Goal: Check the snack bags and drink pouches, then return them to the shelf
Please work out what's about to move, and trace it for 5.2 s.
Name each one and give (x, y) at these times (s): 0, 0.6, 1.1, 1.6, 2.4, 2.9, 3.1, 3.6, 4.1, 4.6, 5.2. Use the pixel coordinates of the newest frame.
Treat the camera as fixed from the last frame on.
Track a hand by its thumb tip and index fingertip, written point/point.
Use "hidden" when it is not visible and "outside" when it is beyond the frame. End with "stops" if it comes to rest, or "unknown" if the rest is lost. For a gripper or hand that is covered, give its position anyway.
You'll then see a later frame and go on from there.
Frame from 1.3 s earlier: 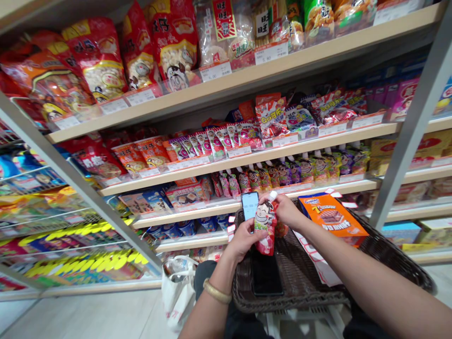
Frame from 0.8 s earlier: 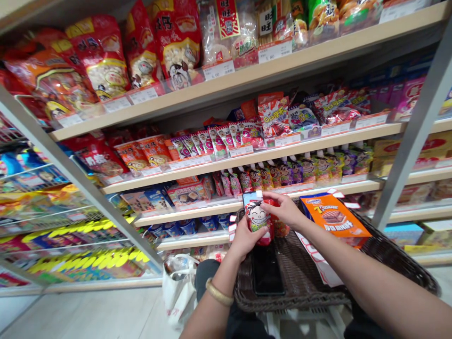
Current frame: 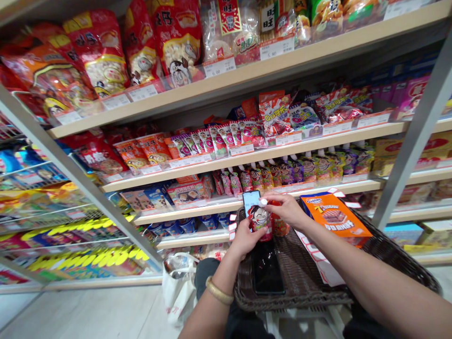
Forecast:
red jelly drink pouch with white cap: (260, 220) (252, 211) (211, 186) (203, 189) (206, 185) hidden hidden hidden (210, 185) stops
red jelly drink pouch with white cap: hidden hidden hidden hidden hidden hidden (212, 185) (215, 186) (247, 179) (271, 178) (272, 181)
left hand: (270, 228)/(264, 216) (261, 219)/(257, 210) (215, 194)/(214, 192) (207, 197)/(208, 195) (207, 193)/(209, 190) (216, 194)/(218, 191) (216, 194)/(215, 193) (221, 194)/(216, 184) (260, 189)/(250, 182) (276, 192)/(269, 183) (275, 196)/(267, 181)
right hand: (261, 206)/(259, 204) (265, 198)/(260, 193) (216, 199)/(211, 180) (208, 199)/(201, 187) (209, 193)/(209, 190) (205, 187)/(207, 183) (207, 189)/(210, 185) (217, 200)/(212, 184) (260, 182)/(257, 163) (277, 191)/(271, 186) (277, 192)/(272, 186)

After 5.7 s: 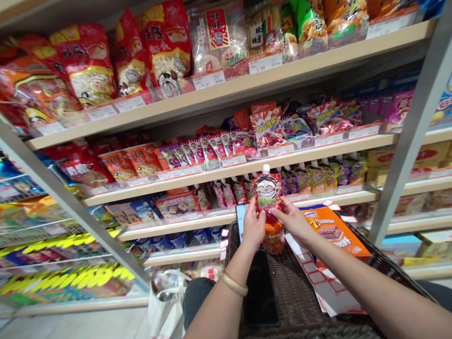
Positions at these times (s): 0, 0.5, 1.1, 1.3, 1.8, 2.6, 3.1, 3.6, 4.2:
red jelly drink pouch with white cap: (267, 193) (270, 191) (267, 192) (264, 193) (256, 195) (259, 196) stops
left hand: (266, 211)/(259, 197) (265, 210)/(259, 207) (274, 213)/(260, 206) (274, 213)/(260, 203) (260, 208)/(254, 199) (255, 203)/(259, 203) (255, 203)/(260, 204) (259, 205)/(261, 202) (262, 206)/(262, 203)

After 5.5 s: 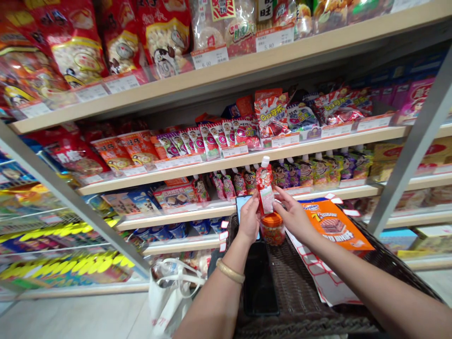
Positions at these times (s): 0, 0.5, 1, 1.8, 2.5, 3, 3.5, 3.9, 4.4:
red jelly drink pouch with white cap: (265, 187) (269, 195) (262, 195) (269, 201) (263, 197) (241, 200) (197, 194) (204, 190) (208, 189)
left hand: (260, 198)/(263, 192) (278, 208)/(262, 192) (276, 204)/(256, 194) (281, 209)/(259, 199) (273, 200)/(254, 195) (245, 210)/(242, 191) (203, 204)/(205, 213) (208, 193)/(207, 201) (207, 198)/(206, 200)
right hand: (272, 202)/(269, 187) (276, 202)/(265, 196) (281, 200)/(277, 186) (279, 209)/(275, 198) (278, 205)/(275, 193) (249, 191)/(244, 187) (205, 205)/(202, 193) (207, 199)/(206, 192) (209, 201)/(210, 197)

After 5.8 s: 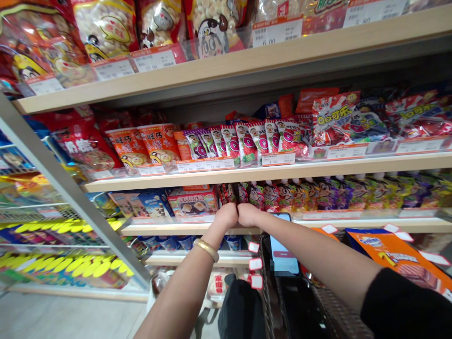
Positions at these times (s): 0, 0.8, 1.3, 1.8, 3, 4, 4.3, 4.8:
red jelly drink pouch with white cap: (232, 196) hidden hidden hidden (251, 197) stops
pink jelly drink pouch with white cap: hidden (239, 196) (231, 199) (260, 215) (332, 211) stops
left hand: (236, 213)/(237, 211) (239, 203)/(239, 195) (236, 208)/(236, 197) (261, 228)/(245, 204) (357, 244)/(322, 211) (361, 249)/(324, 213) (363, 250)/(324, 213) (358, 248)/(323, 214)
right hand: (231, 220)/(233, 214) (239, 206)/(236, 198) (233, 211)/(231, 202) (291, 255)/(274, 225) (344, 239)/(324, 217) (344, 238)/(325, 218) (343, 238)/(327, 221) (343, 239)/(328, 220)

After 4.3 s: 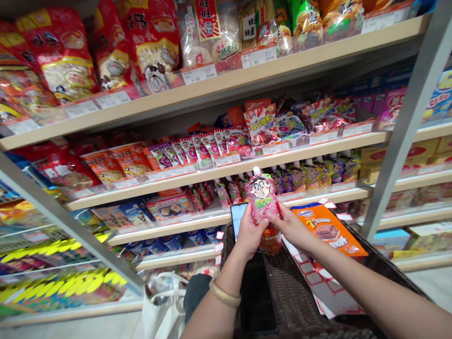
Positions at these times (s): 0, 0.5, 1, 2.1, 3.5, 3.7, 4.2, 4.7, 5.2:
pink jelly drink pouch with white cap: (262, 196) (262, 196) (268, 193) (249, 196) (252, 196) (252, 196) (257, 195) (263, 198) (263, 200)
left hand: (273, 219)/(261, 198) (272, 218)/(261, 199) (271, 216)/(257, 198) (251, 205)/(250, 200) (264, 215)/(254, 203) (264, 215)/(254, 203) (261, 213)/(253, 198) (264, 211)/(253, 194) (269, 216)/(257, 199)
right hand: (265, 213)/(262, 204) (265, 214)/(263, 203) (268, 209)/(267, 198) (262, 225)/(253, 213) (265, 227)/(255, 210) (265, 227)/(255, 210) (264, 226)/(258, 204) (262, 217)/(265, 201) (269, 210)/(262, 204)

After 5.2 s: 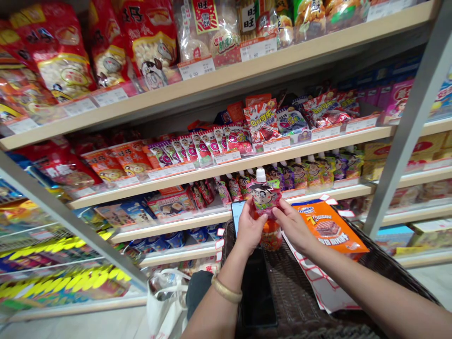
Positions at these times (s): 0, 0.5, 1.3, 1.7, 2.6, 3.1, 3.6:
pink jelly drink pouch with white cap: (263, 197) (263, 204) (266, 209) (266, 209) (242, 202) (202, 199) (202, 200)
left hand: (270, 213)/(257, 196) (269, 213)/(257, 203) (269, 213)/(259, 207) (270, 212)/(259, 208) (237, 213)/(236, 197) (199, 207)/(202, 199) (200, 210)/(196, 207)
right hand: (270, 207)/(263, 201) (275, 211)/(274, 189) (280, 218)/(273, 204) (280, 218)/(274, 203) (251, 201)/(246, 203) (210, 195)/(204, 197) (204, 205)/(207, 201)

